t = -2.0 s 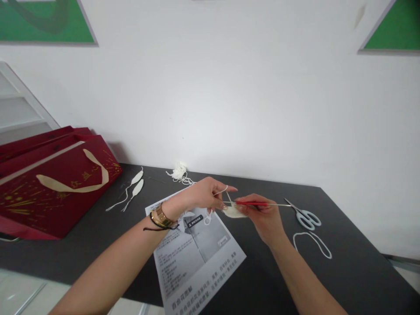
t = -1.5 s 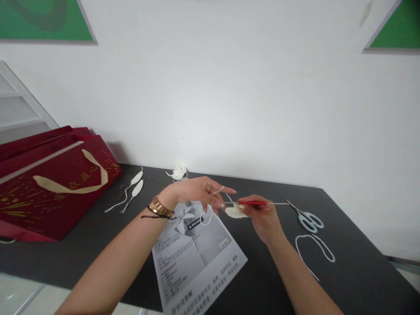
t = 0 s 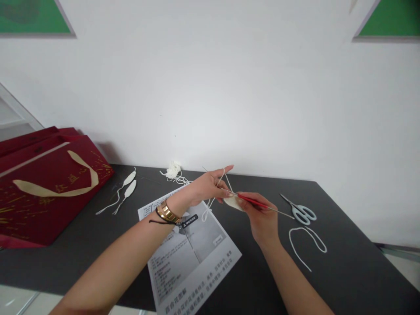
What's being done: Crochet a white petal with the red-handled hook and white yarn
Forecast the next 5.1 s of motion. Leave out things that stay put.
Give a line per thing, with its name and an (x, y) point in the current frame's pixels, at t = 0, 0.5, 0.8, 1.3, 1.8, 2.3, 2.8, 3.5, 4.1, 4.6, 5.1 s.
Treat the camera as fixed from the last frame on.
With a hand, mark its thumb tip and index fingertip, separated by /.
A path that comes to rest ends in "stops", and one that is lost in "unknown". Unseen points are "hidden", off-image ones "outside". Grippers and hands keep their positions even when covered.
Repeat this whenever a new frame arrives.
red-handled crochet hook: (253, 202) (252, 202) (250, 203) (240, 197) (233, 197) (236, 197) (241, 195) (242, 197) (242, 194) (244, 190) (244, 191)
white crocheted petal in progress: (233, 202) (232, 204) (230, 204) (220, 199) (214, 199) (217, 199) (221, 196) (224, 196) (226, 196) stops
white working yarn strand: (224, 172) (224, 174) (220, 175) (209, 172) (204, 171) (206, 173) (205, 171) (209, 171) (209, 172) (208, 177) (203, 180)
left hand: (235, 197)/(233, 167) (233, 198)/(235, 169) (228, 198)/(231, 174) (218, 191)/(220, 169) (212, 190)/(215, 169) (214, 190)/(217, 170) (213, 185)/(217, 169) (221, 192)/(216, 164) (225, 190)/(216, 164) (226, 193)/(213, 167) (222, 191)/(208, 168)
right hand: (238, 199)/(240, 195) (237, 201)/(240, 195) (235, 201)/(238, 196) (225, 196)/(226, 191) (219, 196)/(220, 191) (223, 196)/(223, 192) (227, 194)/(229, 189) (228, 194)/(228, 189) (234, 190)/(229, 188) (242, 186)/(239, 187) (244, 187)/(241, 188)

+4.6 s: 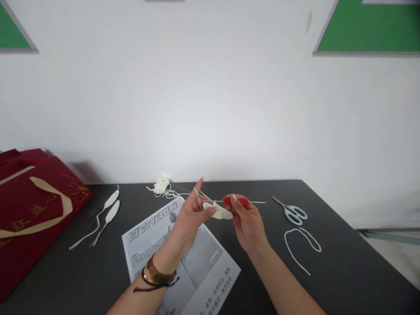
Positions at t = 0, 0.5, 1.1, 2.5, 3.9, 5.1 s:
red-handled crochet hook: (235, 201) (235, 202) (221, 216) (253, 208) (243, 222) (253, 220)
white crocheted petal in progress: (219, 212) (218, 212) (210, 209) (222, 229) (213, 204) (219, 217)
white working yarn strand: (197, 192) (192, 195) (195, 198) (202, 204) (187, 198) (198, 199)
left hand: (217, 207)/(202, 179) (213, 205)/(197, 180) (214, 207)/(200, 185) (222, 221)/(210, 192) (208, 204)/(192, 181) (216, 215)/(214, 208)
right hand: (232, 197)/(230, 198) (234, 198)/(231, 199) (221, 219)/(214, 214) (250, 203)/(245, 212) (228, 220)/(223, 214) (242, 218)/(237, 217)

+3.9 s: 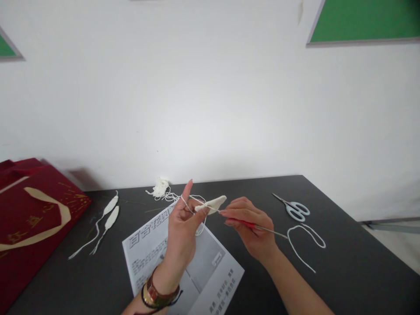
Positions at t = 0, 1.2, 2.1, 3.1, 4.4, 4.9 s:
red-handled crochet hook: (243, 222) (253, 220) (241, 203) (243, 202) (244, 224) (248, 211)
white crocheted petal in progress: (211, 206) (218, 219) (221, 220) (219, 216) (214, 212) (215, 221)
white working yarn strand: (184, 200) (196, 200) (197, 204) (198, 204) (192, 201) (192, 201)
left hand: (206, 206)/(190, 183) (216, 216)/(213, 209) (217, 216)/(213, 194) (217, 214)/(213, 194) (208, 207)/(203, 185) (208, 214)/(207, 189)
right hand: (227, 221)/(221, 215) (241, 219)/(236, 218) (239, 195)/(234, 201) (241, 195)/(236, 202) (228, 220)/(223, 214) (241, 212)/(237, 210)

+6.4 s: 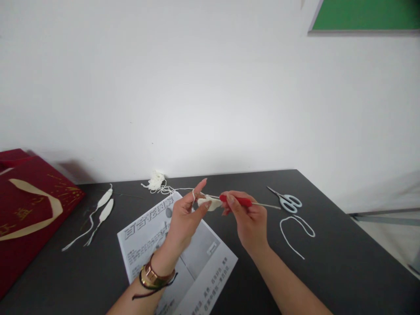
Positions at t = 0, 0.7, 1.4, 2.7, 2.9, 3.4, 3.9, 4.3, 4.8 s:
red-handled crochet hook: (236, 200) (243, 202) (247, 209) (239, 198) (233, 197) (231, 196) (232, 195) (231, 196) (225, 199)
white crocheted petal in progress: (211, 204) (208, 214) (205, 229) (209, 226) (210, 223) (214, 216) (214, 214) (211, 213) (204, 218)
white working yarn strand: (194, 193) (189, 193) (191, 201) (193, 203) (192, 201) (197, 198) (197, 198) (195, 196) (190, 197)
left hand: (211, 202)/(206, 181) (202, 207)/(206, 185) (198, 219)/(211, 197) (205, 223)/(212, 201) (208, 219)/(213, 199) (213, 213)/(215, 194) (212, 209)/(216, 194) (214, 208)/(211, 188) (205, 213)/(208, 195)
right hand: (228, 199)/(223, 196) (236, 201)/(231, 200) (239, 211)/(234, 211) (238, 192)/(233, 198) (231, 190)/(226, 196) (231, 189)/(225, 193) (231, 188)/(227, 193) (232, 189)/(226, 193) (224, 193)/(220, 196)

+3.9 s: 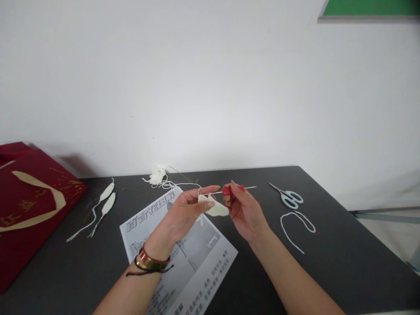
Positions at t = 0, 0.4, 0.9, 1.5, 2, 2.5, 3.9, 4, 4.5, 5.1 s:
white crocheted petal in progress: (215, 207) (211, 207) (205, 211) (211, 205) (214, 201) (212, 203) (215, 196) (215, 198) (209, 204) (206, 203)
white working yarn strand: (198, 192) (196, 190) (191, 191) (195, 185) (197, 182) (196, 183) (194, 185) (193, 186) (191, 192) (191, 192)
left hand: (213, 203)/(217, 189) (215, 202)/(213, 182) (206, 207)/(209, 189) (211, 197)/(212, 178) (214, 193)/(213, 175) (210, 195)/(212, 178) (211, 193)/(205, 173) (211, 193)/(204, 173) (210, 199)/(203, 181) (209, 200)/(203, 180)
right hand: (233, 183)/(228, 187) (233, 183)/(227, 187) (225, 187)/(221, 190) (222, 190)/(221, 187) (219, 196)/(220, 188) (217, 198)/(219, 192) (228, 185)/(223, 187) (228, 186)/(222, 187) (227, 188)/(225, 187) (228, 187)/(227, 188)

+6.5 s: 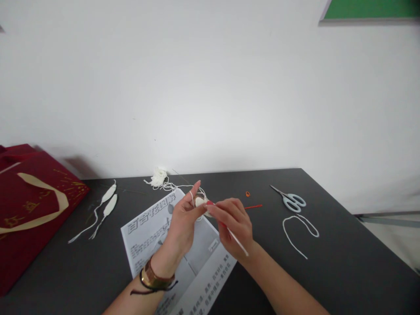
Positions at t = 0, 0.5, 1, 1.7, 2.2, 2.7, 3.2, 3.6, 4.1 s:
red-handled crochet hook: (218, 215) (222, 199) (223, 199) (230, 196) (225, 199) (235, 196) (243, 197) (244, 202) (242, 219)
white crocheted petal in progress: (201, 203) (207, 211) (209, 210) (208, 220) (211, 208) (212, 217) (209, 219) (207, 217) (205, 211)
right hand: (218, 214)/(209, 207) (224, 195)/(220, 194) (226, 196)/(222, 194) (234, 191)/(229, 192) (228, 193)/(226, 194) (236, 192)/(231, 194) (244, 193)/(238, 198) (242, 200)/(234, 204) (230, 217)/(223, 216)

